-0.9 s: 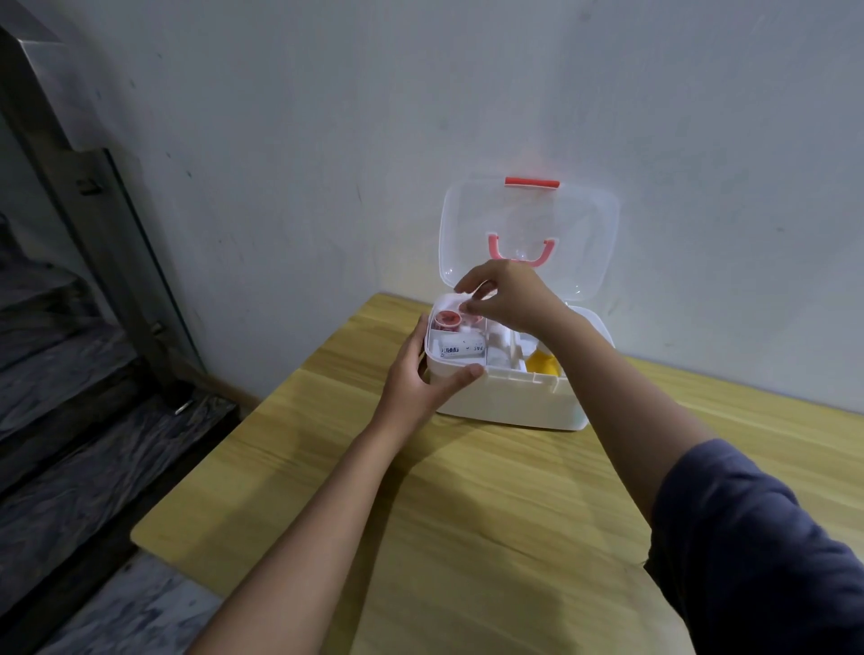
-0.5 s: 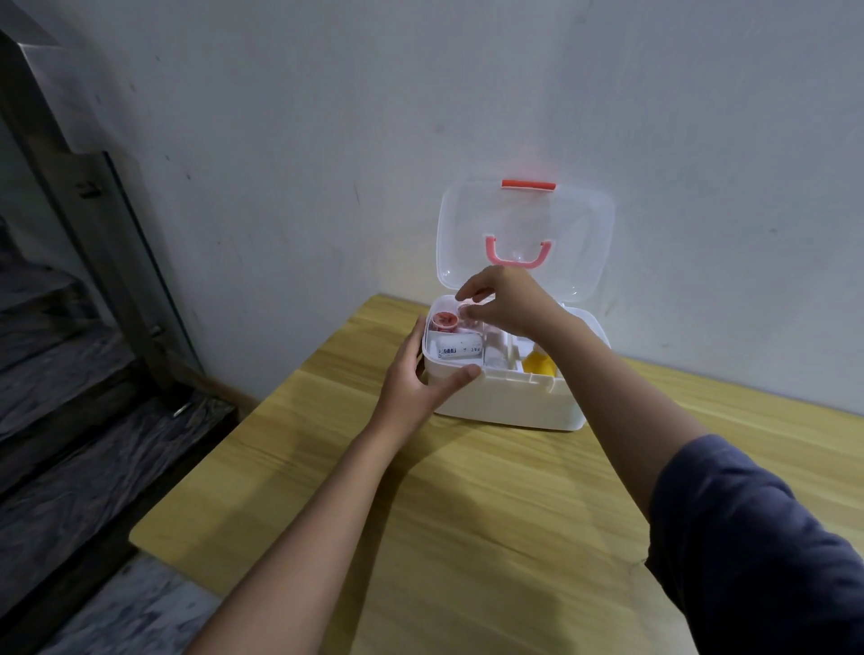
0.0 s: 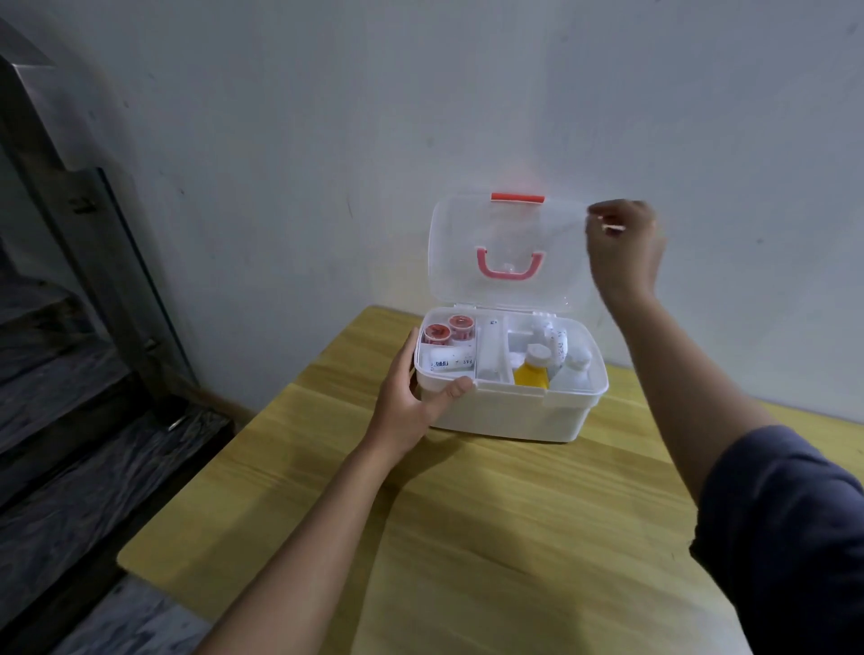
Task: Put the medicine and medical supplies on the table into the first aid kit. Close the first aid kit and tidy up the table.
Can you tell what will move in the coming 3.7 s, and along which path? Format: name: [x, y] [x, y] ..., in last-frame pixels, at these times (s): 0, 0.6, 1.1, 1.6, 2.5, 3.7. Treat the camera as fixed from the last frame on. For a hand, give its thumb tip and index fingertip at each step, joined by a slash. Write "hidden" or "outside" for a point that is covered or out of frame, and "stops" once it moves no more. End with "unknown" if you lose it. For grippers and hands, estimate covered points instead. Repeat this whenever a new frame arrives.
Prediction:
white first aid kit with clear lid and red latch: [508, 374] [512, 369] [521, 373] [524, 374] [517, 374] [710, 411]
left hand: [473, 380]/[440, 327] [480, 385]/[444, 331] [496, 393]/[459, 343] [486, 362]/[452, 332] [476, 355]/[455, 332] [655, 373]/[607, 336]
right hand: [595, 220]/[588, 212] [622, 250]/[617, 264] [625, 361]/[625, 346] [620, 351]/[622, 356] [537, 395]/[560, 334] [786, 408]/[844, 370]

